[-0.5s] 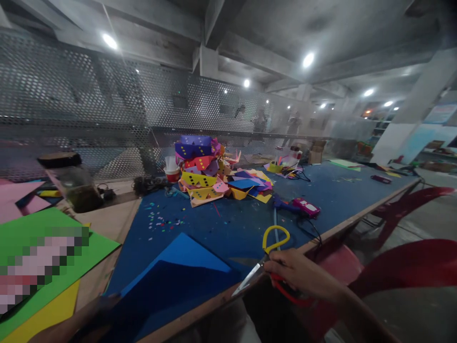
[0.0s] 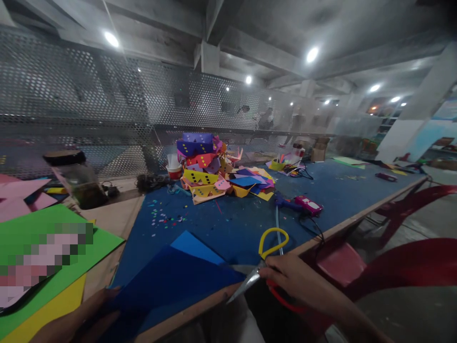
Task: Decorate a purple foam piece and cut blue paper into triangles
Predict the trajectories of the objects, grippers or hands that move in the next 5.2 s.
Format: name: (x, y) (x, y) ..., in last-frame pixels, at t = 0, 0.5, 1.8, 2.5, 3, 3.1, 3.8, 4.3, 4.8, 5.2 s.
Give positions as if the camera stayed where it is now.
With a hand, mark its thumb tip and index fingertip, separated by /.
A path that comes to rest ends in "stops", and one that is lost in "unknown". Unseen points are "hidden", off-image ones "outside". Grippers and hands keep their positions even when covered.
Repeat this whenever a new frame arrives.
scissors with yellow and red handles: (264, 267) (264, 280) (263, 282) (261, 284) (263, 286) (262, 285) (259, 285) (258, 287) (259, 284) (259, 282)
right hand: (262, 269)/(272, 285) (262, 281)/(274, 297) (260, 281)/(271, 296) (260, 284)/(272, 303) (260, 284)/(270, 301) (260, 284)/(270, 302) (259, 286)/(270, 304) (256, 289)/(268, 308) (258, 284)/(269, 302) (258, 282)/(268, 299)

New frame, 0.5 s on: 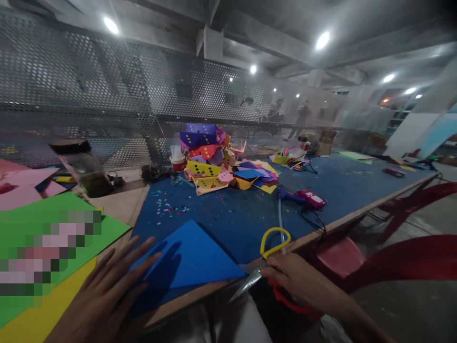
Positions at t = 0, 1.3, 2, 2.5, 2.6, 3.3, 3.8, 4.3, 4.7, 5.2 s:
scissors with yellow and red handles: (266, 268) (265, 270) (263, 271) (264, 273) (263, 272) (260, 272) (259, 274) (260, 272) (260, 270) (257, 272)
left hand: (147, 284)/(165, 257) (187, 286)/(204, 253) (190, 275)/(206, 245) (189, 275)/(206, 245) (190, 275)/(206, 245) (191, 275)/(206, 245) (191, 275)/(206, 246) (194, 274)/(208, 245) (194, 268)/(210, 240) (194, 266)/(209, 238)
right hand: (264, 269)/(275, 284) (262, 269)/(271, 283) (262, 271)/(273, 289) (262, 272)/(270, 288) (261, 272)/(270, 288) (260, 273)/(270, 290) (257, 276)/(269, 293) (259, 271)/(270, 288) (259, 270)/(269, 285) (256, 272)/(267, 289)

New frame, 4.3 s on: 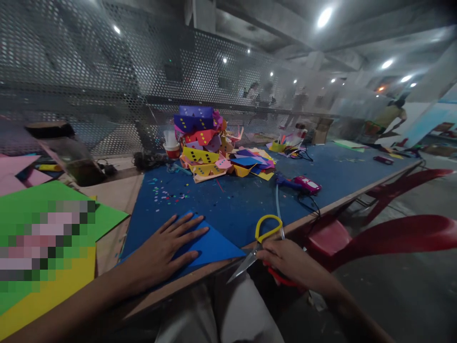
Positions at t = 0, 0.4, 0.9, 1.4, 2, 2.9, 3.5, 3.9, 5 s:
right hand: (258, 251)/(268, 265) (258, 250)/(267, 263) (255, 252)/(266, 266) (254, 255)/(265, 269) (256, 251)/(268, 263) (254, 252)/(266, 266) (250, 255)/(262, 270) (255, 250)/(266, 264) (251, 254)/(262, 267)

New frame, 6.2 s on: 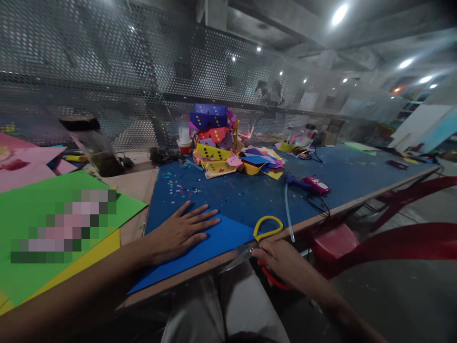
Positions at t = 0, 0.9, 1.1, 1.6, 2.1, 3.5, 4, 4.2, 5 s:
left hand: (206, 237)/(220, 221) (206, 237)/(221, 221) (206, 237)/(221, 221) (214, 236)/(229, 222) stops

